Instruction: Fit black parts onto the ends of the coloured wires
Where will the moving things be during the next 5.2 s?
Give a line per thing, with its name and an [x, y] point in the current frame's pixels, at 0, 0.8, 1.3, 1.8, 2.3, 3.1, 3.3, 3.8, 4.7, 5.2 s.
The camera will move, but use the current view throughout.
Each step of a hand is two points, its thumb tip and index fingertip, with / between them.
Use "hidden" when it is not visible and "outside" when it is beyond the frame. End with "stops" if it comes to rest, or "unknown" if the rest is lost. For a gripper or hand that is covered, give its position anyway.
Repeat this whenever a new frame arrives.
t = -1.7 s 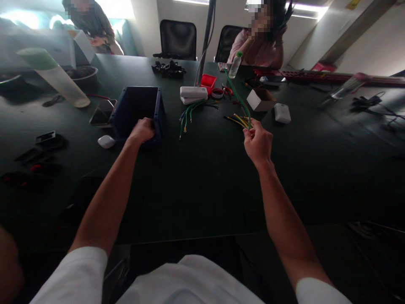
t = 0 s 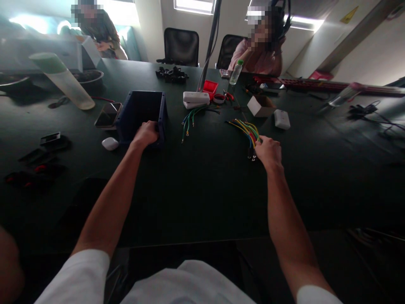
left hand: [160, 134]/[161, 130] [160, 133]/[162, 129] [160, 127]/[160, 127] [159, 127]/[161, 124] [159, 127]/[161, 124] [154, 129]/[158, 124] stops
right hand: [257, 142]/[258, 138] [256, 141]/[261, 137] [248, 137]/[247, 137] [226, 144]/[224, 144] [223, 147]/[222, 146] [212, 142]/[211, 141] [206, 129]/[206, 129] [194, 121]/[196, 124] [191, 121]/[192, 125] [199, 118]/[197, 119]

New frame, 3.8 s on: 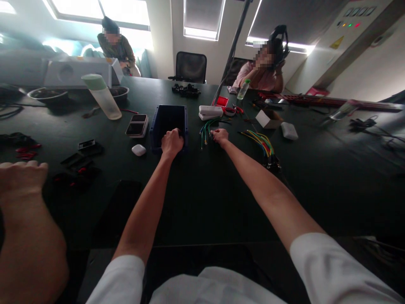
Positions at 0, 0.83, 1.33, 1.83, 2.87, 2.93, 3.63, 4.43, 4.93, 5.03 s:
green wire with red tip and ring terminal: hidden [211, 126] [214, 125] [217, 124] hidden hidden [232, 129] [241, 143] [245, 143] [244, 143]
right hand: [211, 131]/[212, 134] [208, 131]/[209, 135] [216, 129]/[214, 129] [220, 130]/[218, 129] unknown

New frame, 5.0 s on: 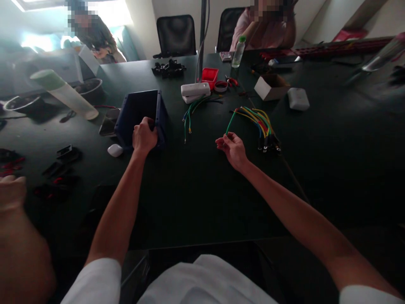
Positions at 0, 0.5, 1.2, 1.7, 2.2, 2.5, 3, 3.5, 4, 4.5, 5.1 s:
green wire with red tip and ring terminal: [229, 126] [228, 127] [226, 130] [225, 131] [225, 131] [224, 132] [223, 132] [222, 132] [220, 134] [220, 136] [223, 145]
small black terminal sleeve: hidden hidden [147, 128] [146, 137] [149, 147] [154, 148] [165, 152] [172, 154] [180, 157] [183, 159] [185, 164]
left hand: [156, 126]/[154, 123] [155, 125]/[153, 122] [154, 128]/[149, 122] [152, 133]/[146, 128] [156, 140]/[150, 136] [161, 143]/[155, 137] [171, 148]/[168, 143] [178, 152]/[176, 146] [186, 158]/[185, 151] [188, 160]/[187, 154] [190, 163]/[192, 159]
right hand: [224, 136]/[225, 136] [222, 137]/[224, 137] [219, 139]/[222, 139] [219, 140]/[221, 139] [218, 141]/[221, 139] [217, 141]/[221, 140] [217, 141]/[220, 140] [215, 143]/[218, 142] [212, 146]/[216, 145] [211, 147]/[217, 143] [210, 150]/[215, 147]

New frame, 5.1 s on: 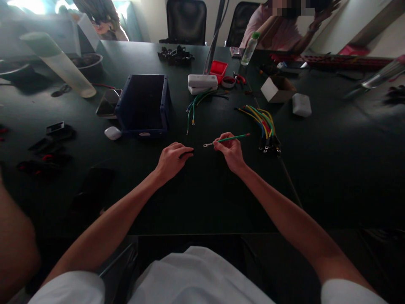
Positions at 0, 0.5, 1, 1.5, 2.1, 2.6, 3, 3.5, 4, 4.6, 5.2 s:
green wire with red tip and ring terminal: [227, 139] [222, 144] [222, 144] [220, 145] [219, 146] [218, 146] stops
right hand: [213, 143]/[219, 140] [209, 147]/[214, 145] [211, 145]/[214, 145] [210, 146]/[213, 146] [209, 149]/[212, 147] [207, 150]/[211, 148] [206, 151]/[210, 149] stops

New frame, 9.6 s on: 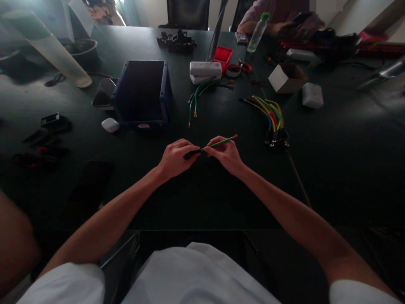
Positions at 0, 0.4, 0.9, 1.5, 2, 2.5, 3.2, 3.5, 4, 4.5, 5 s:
right hand: [204, 150]/[208, 147] [204, 151]/[208, 147] [204, 151]/[207, 148] [203, 152]/[207, 148] [203, 153]/[207, 149] [203, 153]/[206, 149] [202, 153]/[206, 149] [202, 153]/[206, 149] [203, 152]/[207, 148] [204, 150]/[209, 146] [208, 147]/[213, 138]

